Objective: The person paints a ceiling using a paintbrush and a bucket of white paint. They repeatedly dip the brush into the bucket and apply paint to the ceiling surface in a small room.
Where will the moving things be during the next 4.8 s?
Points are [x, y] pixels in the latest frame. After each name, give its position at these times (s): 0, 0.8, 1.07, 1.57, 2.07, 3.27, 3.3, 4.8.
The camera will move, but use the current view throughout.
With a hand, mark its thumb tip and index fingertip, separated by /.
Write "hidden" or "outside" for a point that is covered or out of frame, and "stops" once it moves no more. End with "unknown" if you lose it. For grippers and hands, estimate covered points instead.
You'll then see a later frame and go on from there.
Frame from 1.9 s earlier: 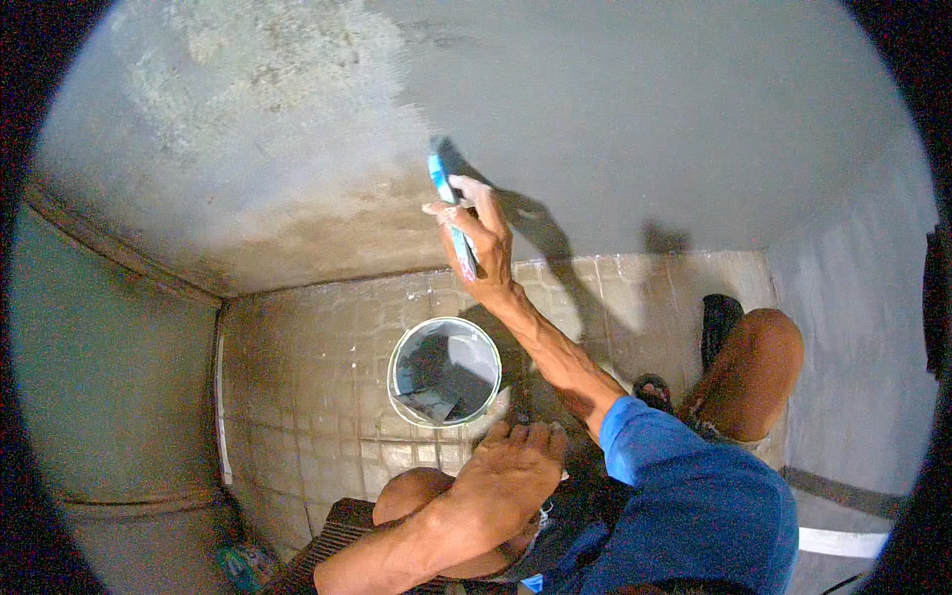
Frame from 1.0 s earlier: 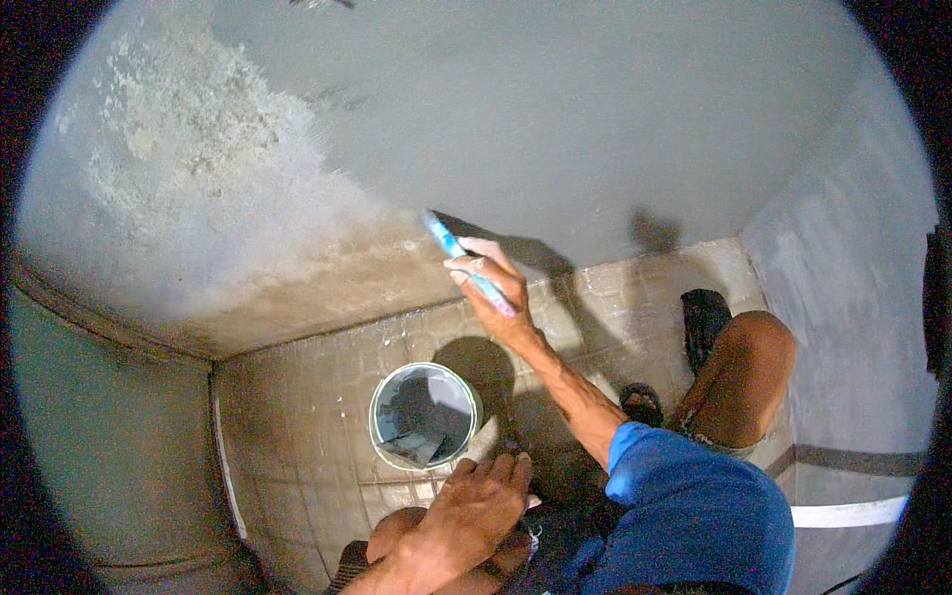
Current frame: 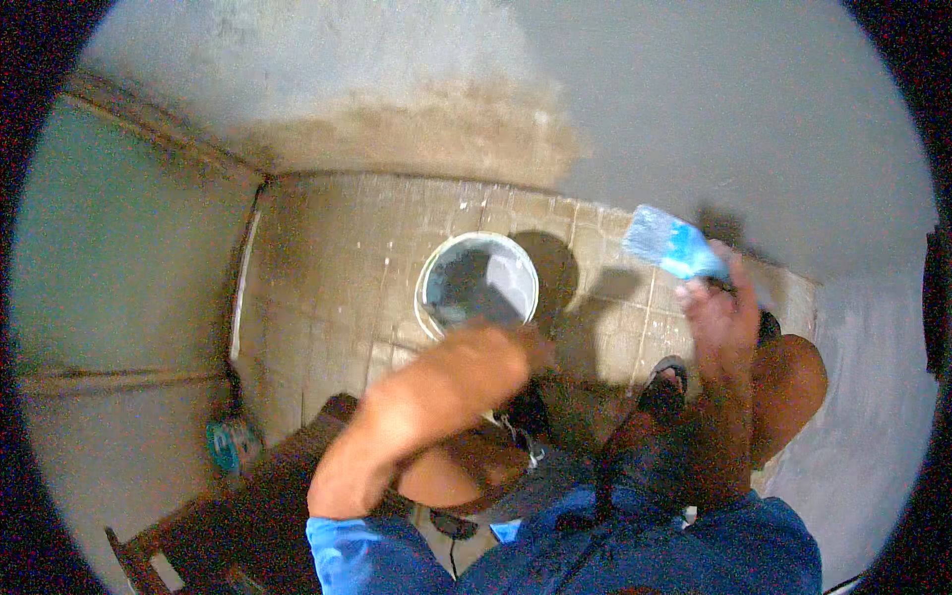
blue paintbrush: [692, 257] [754, 244] [727, 236] [707, 225] [677, 235] hidden hidden hidden
small white bucket of grey paint: [479, 289] [479, 289] [483, 291] [479, 293] [511, 278] hidden hidden hidden
left hand: [513, 375]/[516, 361] [413, 316]/[411, 328] [438, 307]/[444, 314] [461, 261]/[481, 267] [488, 260]/[497, 262] unknown
right hand: [705, 286]/[702, 250] [812, 262]/[781, 229] [779, 256]/[745, 232] [749, 216]/[717, 202] [711, 235]/[683, 230] unknown

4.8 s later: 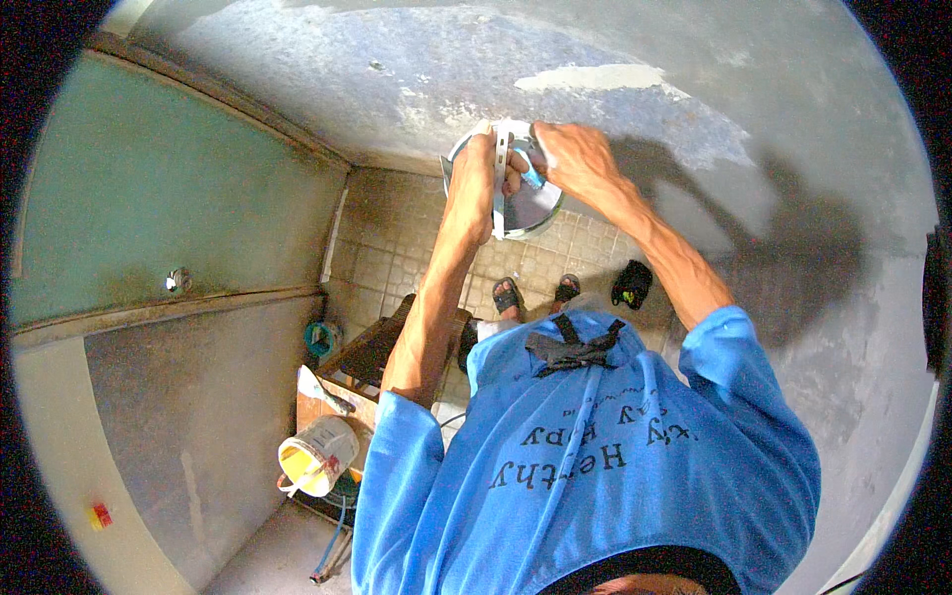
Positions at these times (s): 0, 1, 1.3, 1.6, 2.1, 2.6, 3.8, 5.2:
blue paintbrush: [531, 173] [548, 190] [570, 195] [564, 214] [578, 168] [603, 97] [675, 130] [677, 134]
small white bucket of grey paint: [504, 180] [517, 191] [527, 196] [526, 196] [507, 189] [477, 218] [472, 224] [481, 232]
left hand: [483, 128]/[520, 158] [498, 149]/[526, 175] [507, 154]/[529, 174] [506, 160]/[525, 169] [475, 163]/[496, 163] [443, 189]/[464, 192] [422, 198]/[447, 205] [435, 203]/[457, 211]
right hand: [543, 155]/[544, 141] [564, 194]/[568, 182] [599, 217]/[600, 209] [589, 244]/[589, 229] [588, 194]/[583, 191] [610, 122]/[610, 115] [675, 154]/[676, 146] [672, 156]/[674, 150]

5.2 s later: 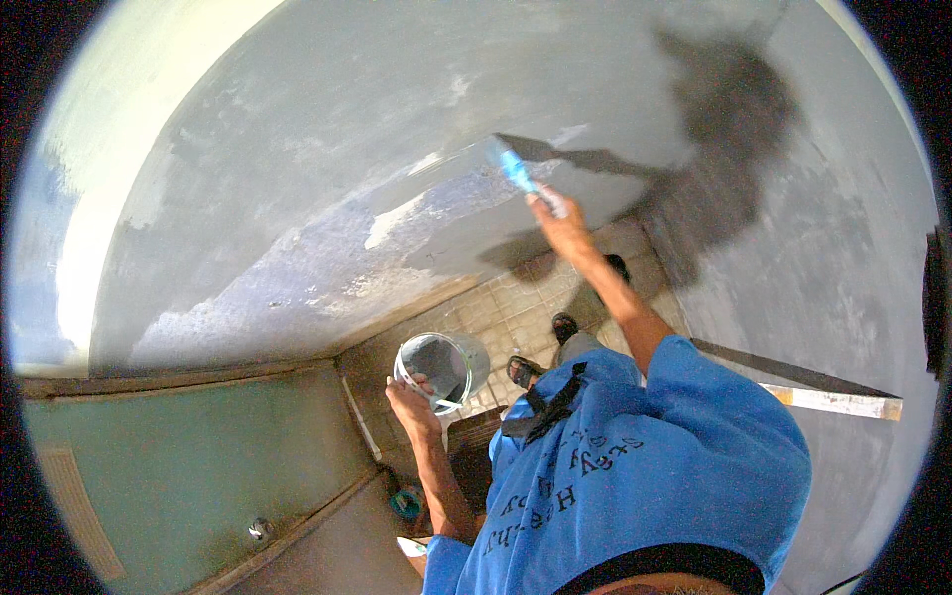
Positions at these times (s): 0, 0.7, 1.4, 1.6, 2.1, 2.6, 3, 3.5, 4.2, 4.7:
blue paintbrush: [521, 176] [545, 180] [575, 160] [481, 201] [560, 177] [421, 209] [559, 159] [450, 193] [560, 148] [476, 178]
small white bucket of grey paint: [440, 372] [442, 373] [440, 373] [439, 374] [433, 380] [424, 390] [428, 391] [429, 384] stops
right hand: [530, 201]/[531, 189] [543, 200]/[550, 182] [569, 187]/[575, 176] [488, 225]/[489, 206] [555, 211]/[564, 188] [433, 236]/[433, 211] [563, 183]/[564, 170] [460, 229]/[463, 190] [555, 175]/[565, 153] [470, 211]/[484, 178]

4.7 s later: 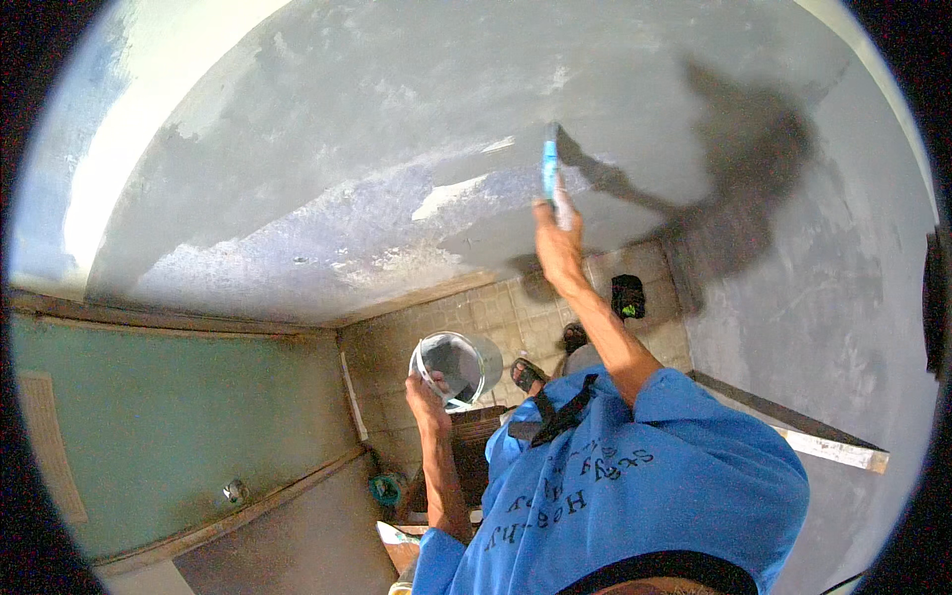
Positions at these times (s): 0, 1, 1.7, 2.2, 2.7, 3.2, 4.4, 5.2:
blue paintbrush: [552, 170] [498, 184] [655, 174] [605, 121] [565, 120] [636, 109] [687, 141] [595, 221]
small white bucket of grey paint: [454, 369] [445, 386] [455, 382] [459, 380] [456, 388] [459, 381] stops
right hand: [540, 201]/[558, 171] [482, 226]/[501, 192] [633, 234]/[644, 189] [625, 160]/[612, 143] [546, 160]/[551, 136] [609, 141]/[621, 123] [687, 168]/[679, 160] [628, 231]/[605, 223]

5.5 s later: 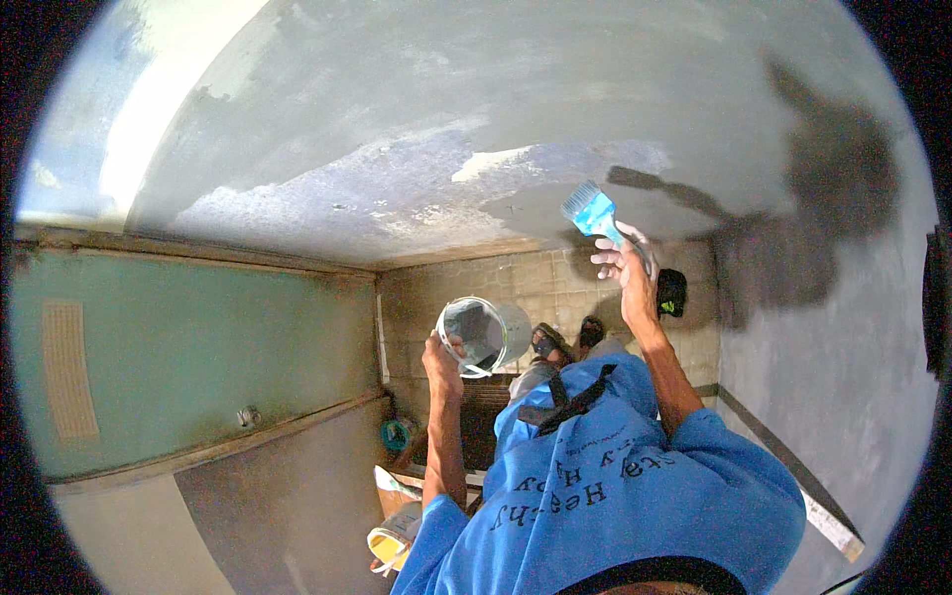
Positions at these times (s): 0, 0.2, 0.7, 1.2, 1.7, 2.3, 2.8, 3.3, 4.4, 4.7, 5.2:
blue paintbrush: [599, 220] [572, 209] [459, 166] [522, 148] [422, 169] [559, 150] [489, 169] [625, 160] [476, 280] [449, 302] [463, 291]
small white bucket of grey paint: [479, 336] [477, 334] [440, 328] [423, 336] [433, 341] [432, 338] [438, 340] [442, 336] [421, 316] stops
left hand: [430, 334]/[450, 332] [426, 334]/[446, 329] [403, 323]/[421, 322] [388, 329]/[404, 326] [395, 332]/[412, 330] [397, 331]/[413, 331] [394, 332]/[415, 332] [397, 327]/[418, 328] [388, 301]/[421, 298] [386, 299]/[420, 293] [379, 298]/[412, 293]
right hand: [630, 241]/[615, 228] [600, 241]/[585, 222] [445, 208]/[444, 192] [526, 188]/[524, 180] [422, 211]/[414, 199] [535, 201]/[529, 185] [501, 211]/[497, 207] [606, 194]/[606, 188] [436, 312]/[444, 309] [446, 304]/[455, 300] [485, 284]/[483, 283]

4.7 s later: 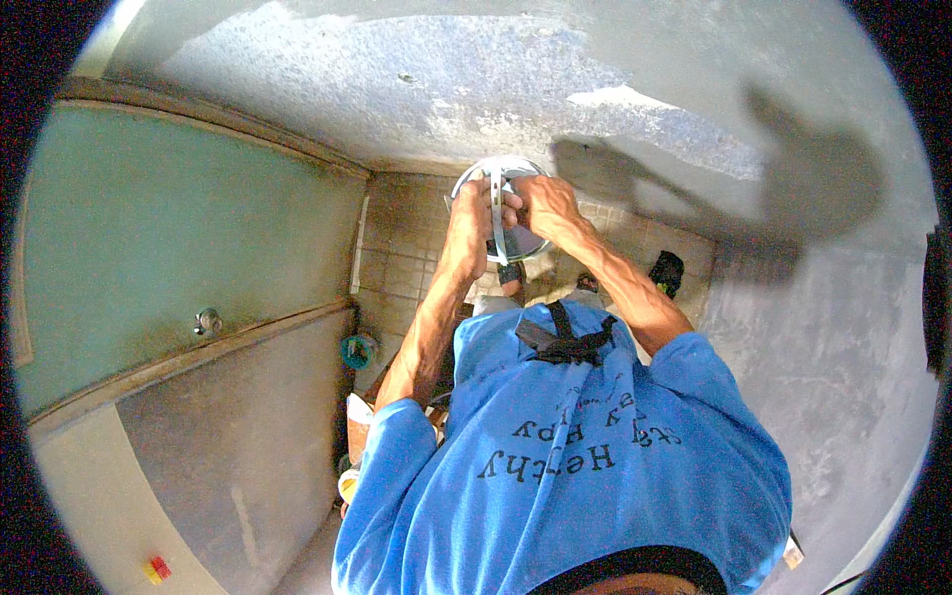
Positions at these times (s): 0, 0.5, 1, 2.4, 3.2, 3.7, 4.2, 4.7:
blue paintbrush: [515, 208] [549, 199] [551, 208] [605, 126] [623, 144] [603, 115] [591, 107] [686, 150]
small white bucket of grey paint: [503, 208] [500, 207] [508, 205] [489, 221] [477, 234] [474, 237] [476, 236] [483, 234]
left hand: [476, 176]/[509, 184] [464, 172]/[499, 181] [471, 173]/[499, 181] [433, 199]/[463, 202] [425, 215]/[453, 218] [423, 218]/[449, 220] [423, 216]/[451, 219] [429, 212]/[456, 217]
right hand: [512, 210]/[520, 208] [580, 201]/[570, 199] [576, 236]/[578, 217] [618, 155]/[608, 160] [627, 167]/[619, 175] [613, 142]/[606, 148] [605, 141]/[603, 144] [692, 173]/[679, 181]

